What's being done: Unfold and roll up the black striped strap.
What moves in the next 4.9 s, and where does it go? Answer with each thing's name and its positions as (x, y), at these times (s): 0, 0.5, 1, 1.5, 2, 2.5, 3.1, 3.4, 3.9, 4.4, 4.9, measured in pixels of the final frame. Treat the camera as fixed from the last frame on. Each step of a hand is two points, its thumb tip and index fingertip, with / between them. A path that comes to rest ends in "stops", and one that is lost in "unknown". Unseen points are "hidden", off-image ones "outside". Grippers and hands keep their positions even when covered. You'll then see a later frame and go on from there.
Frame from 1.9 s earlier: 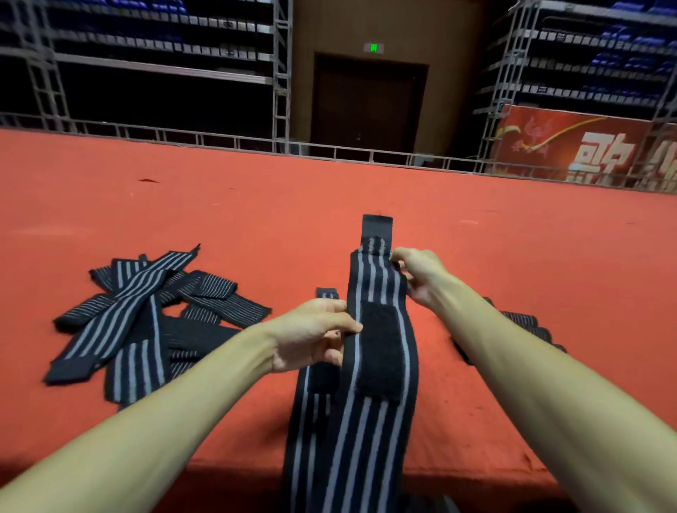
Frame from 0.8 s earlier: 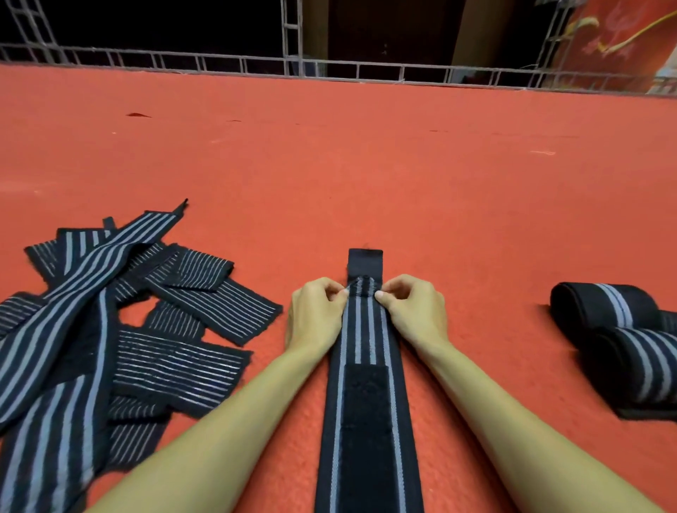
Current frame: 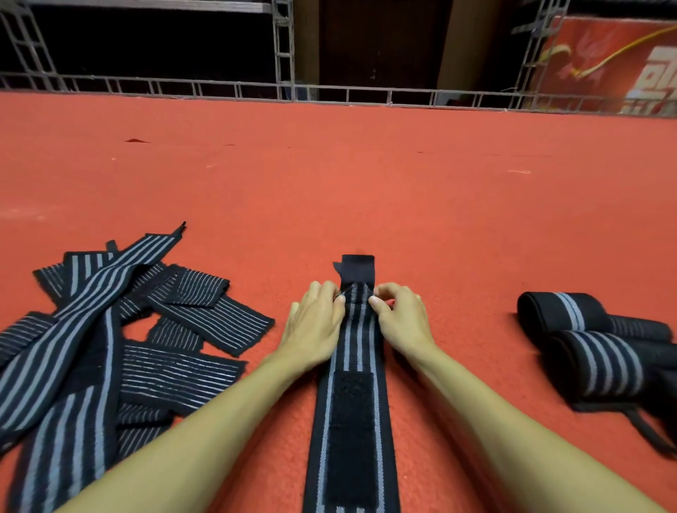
black strap with wide grey stripes: (353, 391) (383, 435) (455, 470) (393, 413) (390, 434) (390, 429) (392, 423) (388, 411) (382, 416) (386, 407) (378, 393)
left hand: (342, 293)/(339, 303) (396, 255)/(405, 275) (440, 282)/(491, 296) (377, 316)/(379, 294) (360, 322)/(377, 318) (380, 357)/(377, 311) (382, 331)/(382, 322) (377, 337)/(375, 317) (360, 354)/(372, 326) (379, 318)/(365, 304) (367, 342)/(371, 307)
right hand: (372, 297)/(369, 295) (437, 260)/(423, 267) (480, 246)/(469, 253) (400, 321)/(396, 296) (392, 337)/(388, 322) (399, 312)/(395, 323) (392, 337)/(395, 320) (387, 355)/(395, 320) (392, 318)/(384, 322) (389, 350)/(392, 310) (396, 326)/(387, 305)

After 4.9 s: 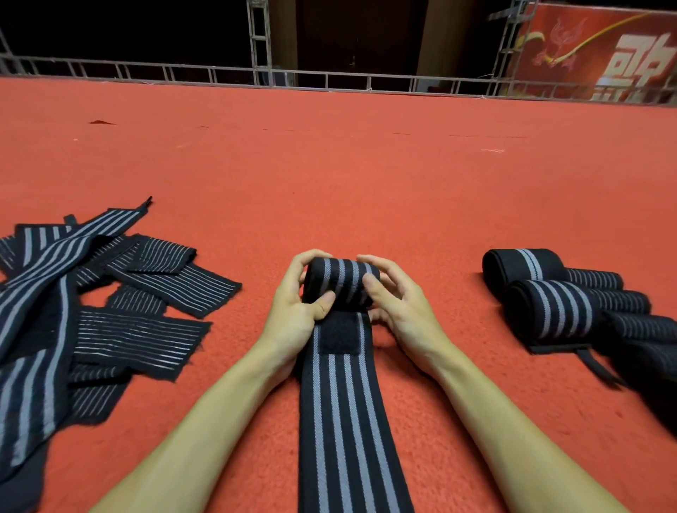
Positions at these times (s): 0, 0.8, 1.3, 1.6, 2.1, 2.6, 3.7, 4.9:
black strap with wide grey stripes: (343, 344) (345, 338) (347, 335) (349, 331) (348, 325) (351, 306) (386, 325) (598, 367)
left hand: (333, 297)/(335, 259) (339, 276)/(337, 276) (345, 307)/(341, 260) (353, 305)/(345, 251) (347, 293)/(330, 267) (345, 320)/(344, 264) (380, 334)/(362, 303) (523, 349)/(499, 318)
right hand: (359, 276)/(352, 260) (353, 308)/(359, 266) (372, 262)/(350, 270) (368, 272)/(358, 270) (352, 314)/(357, 268) (375, 263)/(353, 269) (402, 342)/(401, 290) (597, 350)/(570, 317)

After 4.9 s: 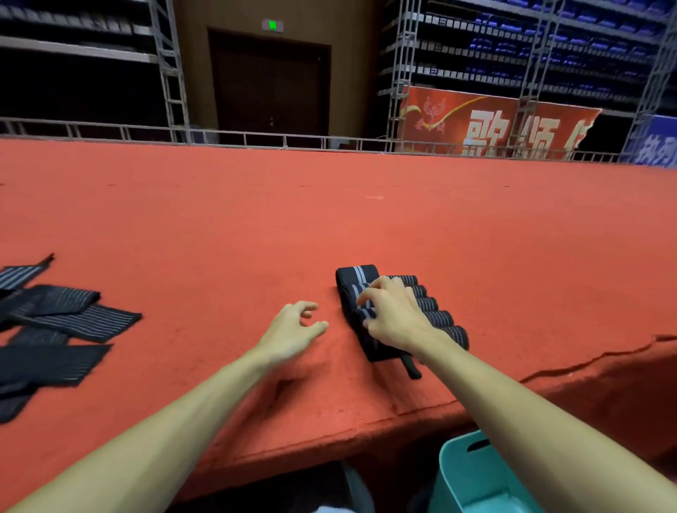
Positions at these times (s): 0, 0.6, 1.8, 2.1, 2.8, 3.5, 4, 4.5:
black pinstriped strap: (51, 363) (51, 363) (148, 344) (191, 372) (174, 386) (200, 306) (259, 373) (272, 376)
left hand: (327, 321)/(321, 306) outside/(13, 354) (173, 351)/(189, 341) (273, 369)/(280, 353) (114, 373)/(104, 365) (236, 289)/(242, 268) (265, 309)/(281, 302) (264, 338)/(261, 324)
right hand: (369, 315)/(358, 299) (133, 357)/(135, 347) (269, 305)/(263, 288) (317, 318)/(318, 306) (149, 344)/(157, 334) (262, 165)/(259, 165) (289, 220)/(289, 220) (284, 292)/(284, 292)

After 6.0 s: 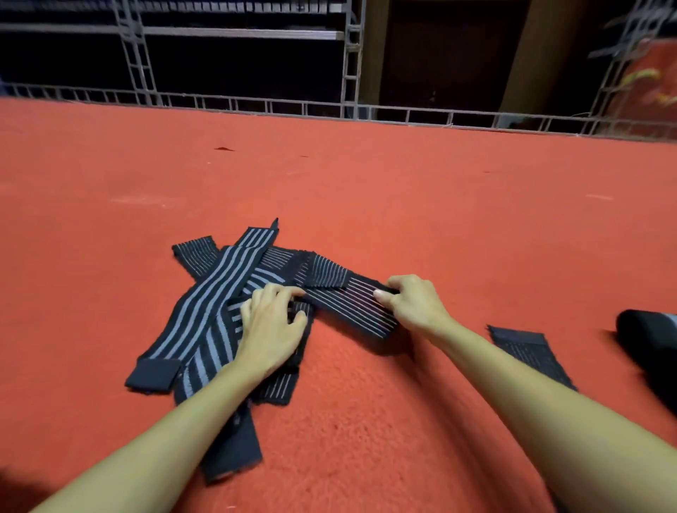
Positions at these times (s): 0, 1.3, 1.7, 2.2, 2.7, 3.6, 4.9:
black pinstriped strap: (354, 304) (473, 408) (515, 344) (509, 296) (596, 230) (675, 404) (410, 354)
black pinstriped strap: (320, 272) (371, 357) (322, 411) (384, 365) (397, 422) (397, 422) (328, 342)
left hand: (301, 307)/(305, 289) (452, 402)/(433, 381) (421, 365)/(426, 353) (297, 309)/(289, 266) (522, 293)/(521, 201) outside (352, 348)/(359, 339)
right hand: (374, 291)/(381, 304) (499, 416)/(488, 406) (574, 310)/(559, 313) outside/(673, 232) outside outside (450, 335)/(416, 319)

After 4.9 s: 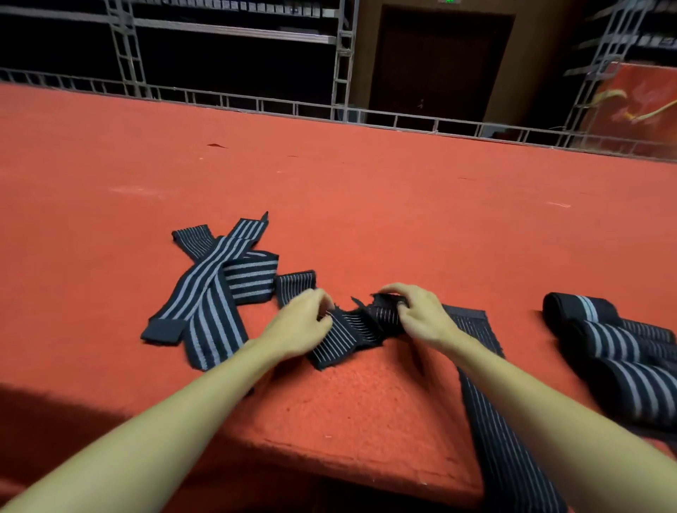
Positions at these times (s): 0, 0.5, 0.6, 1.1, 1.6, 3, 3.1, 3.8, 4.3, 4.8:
black pinstriped strap: (372, 320) (370, 321) (386, 311) (445, 308) (478, 302) (483, 428) (481, 430) (533, 395) (510, 472) (435, 414)
left hand: (326, 314)/(332, 308) (326, 337)/(336, 306) (297, 330)/(331, 308) (392, 284)/(396, 255) (483, 272)/(494, 269) (442, 342)/(452, 343) (443, 341)/(452, 343) (526, 371)/(519, 362) (526, 406)/(525, 394) (404, 322)/(408, 320)
right hand: (405, 306)/(379, 294) (410, 321)/(400, 318) (432, 311)/(424, 310) (450, 270)/(469, 274) (559, 139)/(537, 127) (461, 302)/(452, 296) (470, 310)/(465, 306) (550, 254)/(554, 252) (509, 295)/(514, 290) (441, 338)/(447, 330)

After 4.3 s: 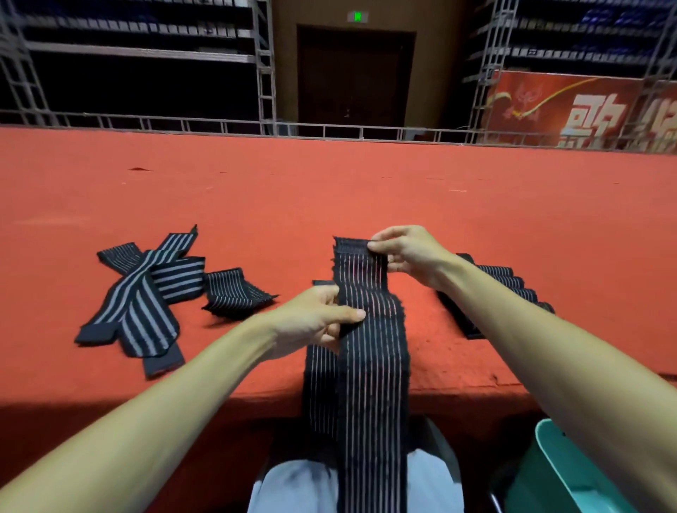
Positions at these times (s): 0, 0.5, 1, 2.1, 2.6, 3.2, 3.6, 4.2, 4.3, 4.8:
black pinstriped strap: (320, 381) (320, 381) (303, 395) (317, 363) hidden hidden hidden hidden hidden hidden
black pinstriped strap: (371, 365) (337, 352) (335, 338) (359, 329) (365, 326) (357, 330) (358, 331) (355, 326) stops
left hand: (368, 314)/(370, 308) (311, 290)/(313, 287) (315, 277)/(317, 278) (356, 246)/(364, 252) (351, 241)/(357, 241) (348, 271)/(351, 265) (349, 270)/(351, 265) (338, 275)/(346, 267) (339, 276)/(348, 266) (342, 259)/(348, 269)
right hand: (368, 250)/(370, 246) (338, 296)/(341, 289) (336, 281)/(338, 281) (362, 232)/(364, 228) (370, 219)/(366, 249) (358, 261)/(355, 281) (356, 271)/(352, 270) (356, 265)/(350, 272) (356, 264)/(350, 273) (353, 280)/(357, 270)

